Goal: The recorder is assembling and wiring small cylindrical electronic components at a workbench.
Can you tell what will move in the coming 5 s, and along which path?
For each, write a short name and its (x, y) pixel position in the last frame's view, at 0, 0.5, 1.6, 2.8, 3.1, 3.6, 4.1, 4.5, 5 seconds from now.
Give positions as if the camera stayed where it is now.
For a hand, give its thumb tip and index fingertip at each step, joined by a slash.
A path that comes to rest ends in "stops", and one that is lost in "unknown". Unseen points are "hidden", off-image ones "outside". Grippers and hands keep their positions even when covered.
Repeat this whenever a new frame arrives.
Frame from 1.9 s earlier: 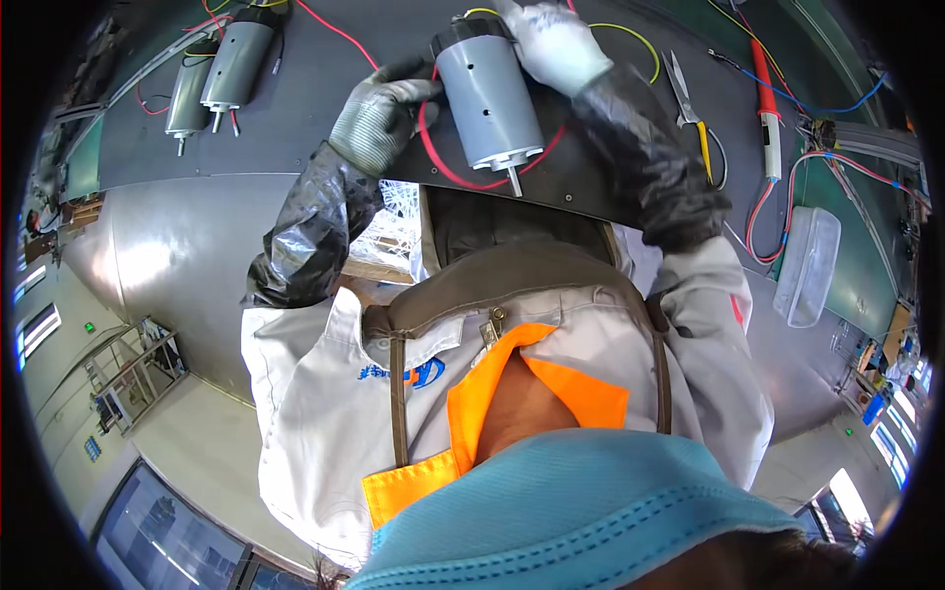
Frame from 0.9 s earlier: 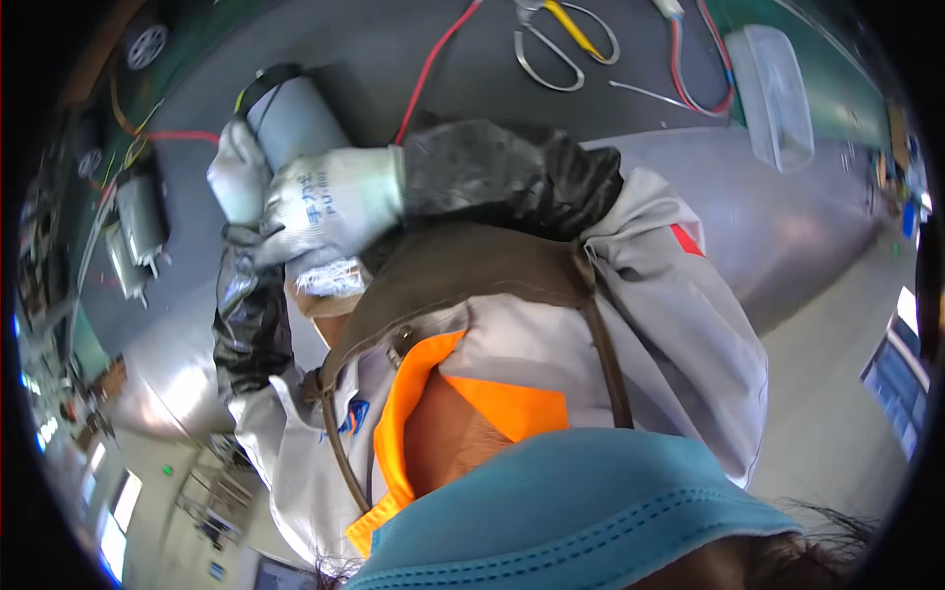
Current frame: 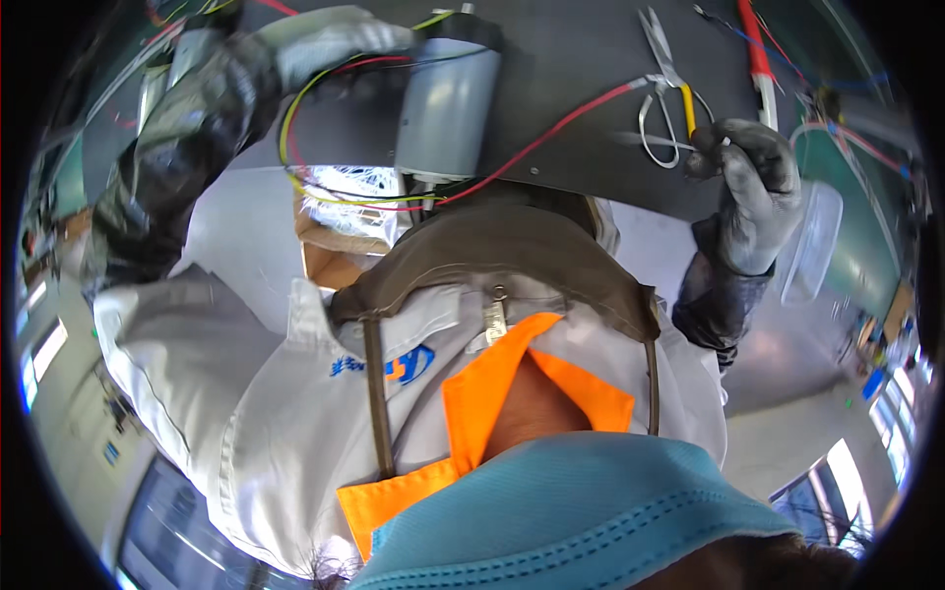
grey cylindrical motor with wires: (449, 100) (415, 96) (464, 114) (507, 130) (505, 133) (480, 146) (479, 143) (467, 119) hidden
yellow-handled scissors: (669, 88) (669, 88) (669, 88) (669, 88) (673, 92) (695, 158) (600, 87) (730, 94) (730, 94)
white cable tie: (672, 143) (418, 69) (501, 24) (513, 42) (546, 24) (519, 30) (522, 23) (514, 28) (502, 36)
left hand: (399, 50)/(401, 68) (393, 47)/(407, 78) (479, 38)/(482, 28) (492, 96)/(509, 63) (512, 72)/(504, 33) outside outside (467, 180)/(444, 87) outside
right hand: (717, 147)/(713, 111) (460, 79)/(449, 55) (501, 22)/(478, 15) outside (670, 100)/(689, 68) (699, 214)/(717, 170) (598, 129)/(603, 76) (592, 141)/(589, 127) (525, 33)/(522, 1)

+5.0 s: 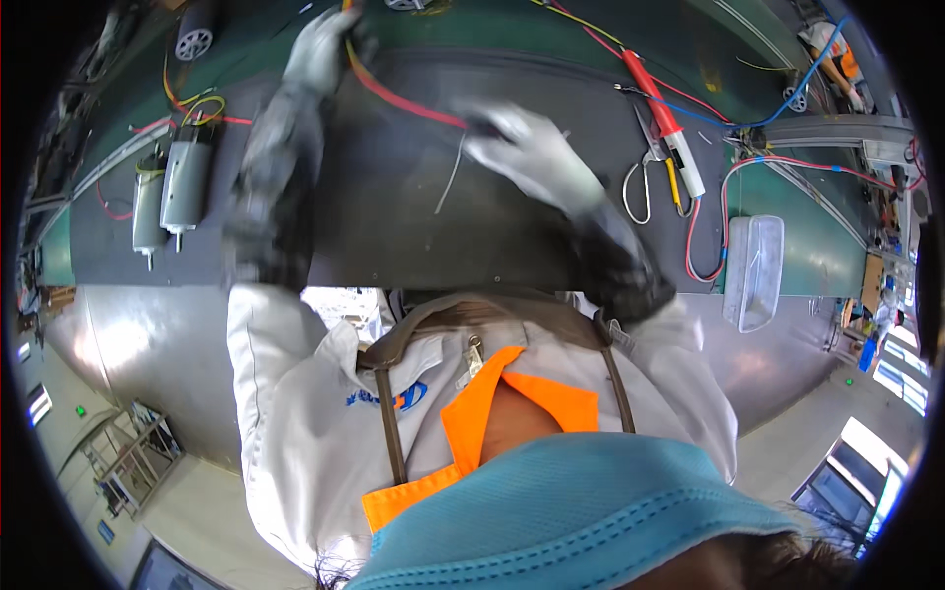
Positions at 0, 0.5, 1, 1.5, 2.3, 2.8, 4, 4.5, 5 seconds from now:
grey cylindrical motor with wires: hidden hidden hidden hidden outside outside outside outside (476, 174)
red and white test probe: (664, 121) (664, 121) (664, 121) (664, 121) (457, 5) (677, 98) (725, 162) stops
blue test lead with clip: (632, 91) (526, 203) (510, 218) (508, 199) (498, 186) (496, 187) (687, 147) stops
left hand: (322, 27)/(341, 24) (435, 303)/(454, 296) (454, 184)/(470, 177) (460, 189)/(494, 179) (415, 174)/(439, 157) (420, 156)/(464, 149) (393, 242)/(405, 224) (377, 35)/(370, 26) (417, 152)/(419, 137)
right hand: (466, 143)/(462, 109) (540, 235)/(531, 216) (511, 238)/(511, 168) (497, 223)/(502, 156) (522, 28)/(510, 9) (692, 144)/(700, 124) outside outside (542, 230)/(533, 165)

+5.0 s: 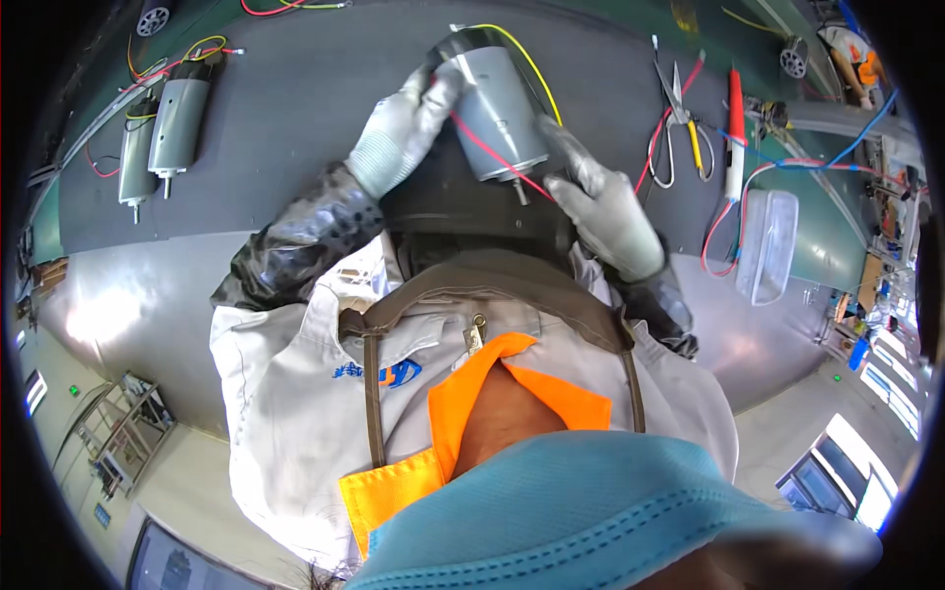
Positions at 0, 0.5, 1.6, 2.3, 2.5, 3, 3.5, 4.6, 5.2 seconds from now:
grey cylindrical motor with wires: (493, 106) (427, 131) (477, 169) (494, 187) (494, 189) (509, 184) (524, 189) (519, 195) (534, 195)
yellow-handled scissors: (678, 118) (678, 118) (678, 118) (678, 118) (678, 118) (678, 118) (678, 118) (678, 118) (679, 138)
white cable tie: hidden hidden hidden (496, 143) (490, 145) (530, 106) (553, 120) (570, 139) (587, 83)
left hand: (433, 78)/(432, 72) (396, 76)/(387, 128) (471, 98)/(462, 109) (457, 125)/(446, 142) (463, 121)/(462, 127) (505, 109)/(504, 108) (541, 107)/(543, 95) (519, 143)/(522, 127) (559, 151)/(555, 112)
right hand: (559, 170)/(553, 103) (339, 351)/(318, 345) (812, 193)/(815, 189) (546, 163)/(537, 140) (527, 181)/(510, 165) (561, 93)/(550, 66) (564, 107)/(541, 98) (590, 109)/(573, 115) (672, 170)/(694, 142)

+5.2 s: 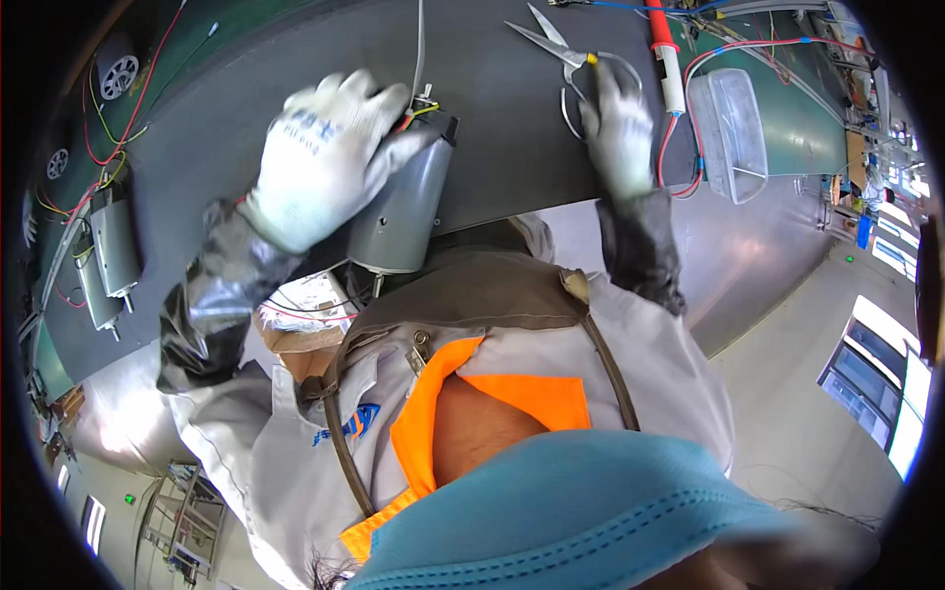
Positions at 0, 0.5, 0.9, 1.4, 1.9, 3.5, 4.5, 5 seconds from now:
grey cylindrical motor with wires: (403, 195) (410, 182) (412, 180) (417, 165) hidden hidden outside outside
yellow-handled scissors: (579, 62) (578, 124) (494, 107) (590, 78) stops
red and white test probe: (664, 47) (664, 47) (664, 47) (664, 47) (664, 47) (664, 47) outside (665, 44)
blue test lead with clip: (565, 2) (565, 2) (565, 2) (565, 2) (565, 2) (468, 113) (453, 109) hidden
white cable tie: (421, 52) (391, 76) (380, 80) (344, 86) (313, 92) stops
left hand: (416, 136)/(400, 97) (363, 32)/(393, 27) (327, 42)/(356, 26) (410, 192)/(369, 121) (242, 105)/(254, 88) (396, 119)/(414, 97) (385, 98)/(415, 87) outside/(401, 5)
right hand: (583, 99)/(597, 60) (580, 157)/(571, 109) (508, 154)/(504, 89) (424, 170)/(424, 155) (609, 44)/(615, 25) (498, 124)/(487, 59) (590, 3)/outside (619, 133)/(591, 105)

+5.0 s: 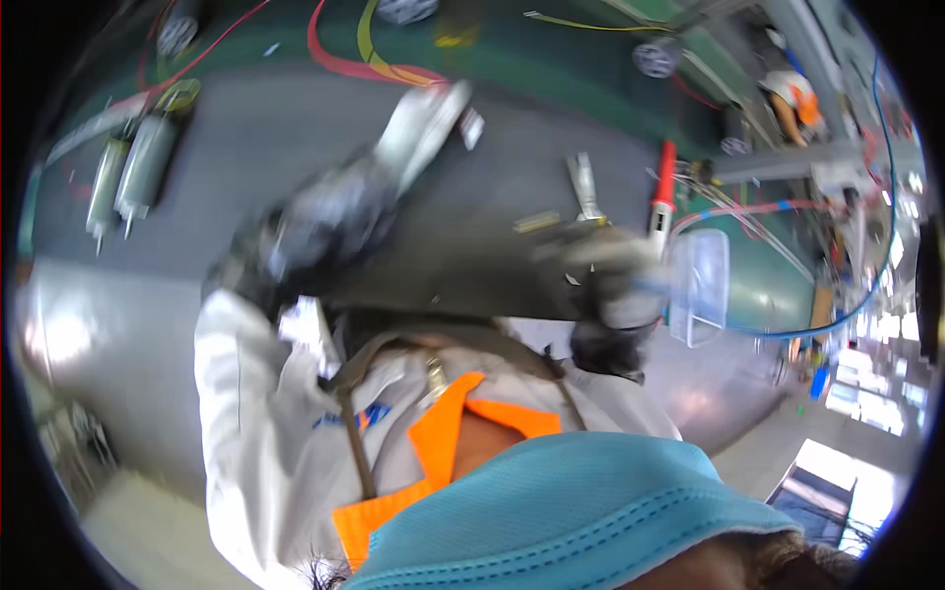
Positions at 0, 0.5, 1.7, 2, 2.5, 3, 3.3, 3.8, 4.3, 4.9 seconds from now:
grey cylindrical motor with wires: (146, 162) (138, 184) (225, 208) (258, 233) (399, 293) (423, 279) (405, 242) (391, 242) (349, 216) (339, 228)
slimmer grey cylindrical motor: (106, 186) (106, 186) (104, 201) (112, 177) (124, 176) (142, 177) stops
left hand: (452, 79)/(470, 109) (216, 115)/(188, 85) (112, 202)/(86, 179) (115, 208)/(87, 166) (109, 191)/(84, 146) (408, 321)/(419, 227) (420, 252)/(394, 186) (419, 222)/(394, 169) (370, 165)/(339, 180) (353, 161)/(342, 170)
right hand: (595, 258)/(581, 233) (396, 172)/(401, 121) (177, 185)/(181, 176) (224, 198)/(225, 191) (390, 265)/(398, 260) (491, 264)/(482, 199) (458, 229)/(462, 173) (559, 293)/(554, 268) (276, 372)/(270, 354) (683, 241)/(684, 226)

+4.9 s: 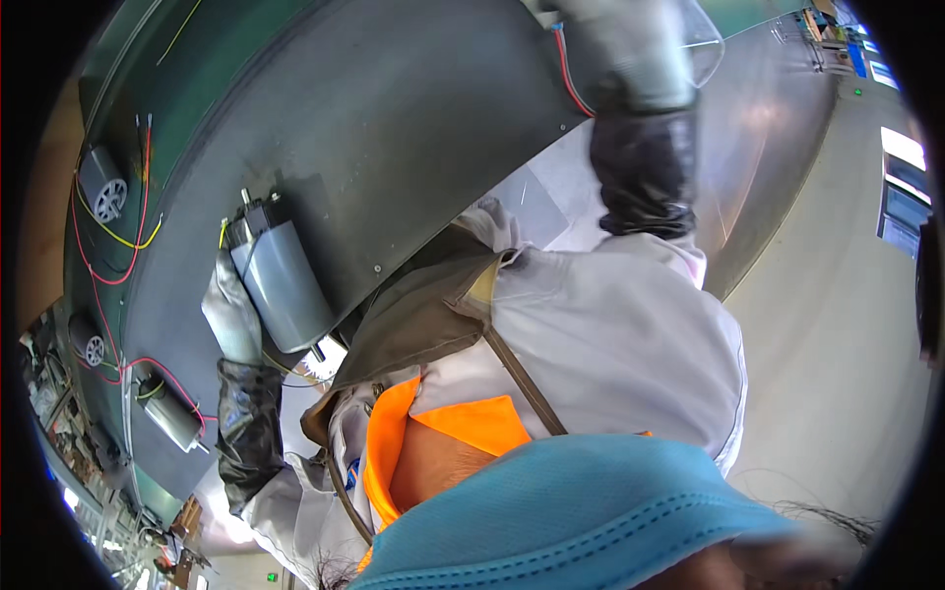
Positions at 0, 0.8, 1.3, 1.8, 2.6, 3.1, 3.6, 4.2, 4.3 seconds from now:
grey cylindrical motor with wires: (279, 277) (286, 279) (291, 308) (297, 271) (291, 275) (307, 276) (309, 267) (318, 259) (317, 258)
white cable tie: hidden hidden hidden (246, 204) (261, 253) (251, 204) (287, 225) (290, 152) (287, 152)
left hand: (221, 257)/(233, 255) (222, 262)/(232, 292) (246, 267)/(265, 289) (240, 230)/(244, 220) (224, 256)/(246, 242) (259, 238)/(258, 230) (270, 227)/(262, 213) (287, 229)/(273, 216) (288, 225)/(274, 213)
right hand: outside (650, 19)/(631, 0) (287, 254)/(276, 248) (240, 197)/(228, 194) (292, 236)/(270, 217) (248, 203)/(235, 197) (266, 206)/(251, 196) (274, 102)/(277, 106) (272, 105)/(279, 108)

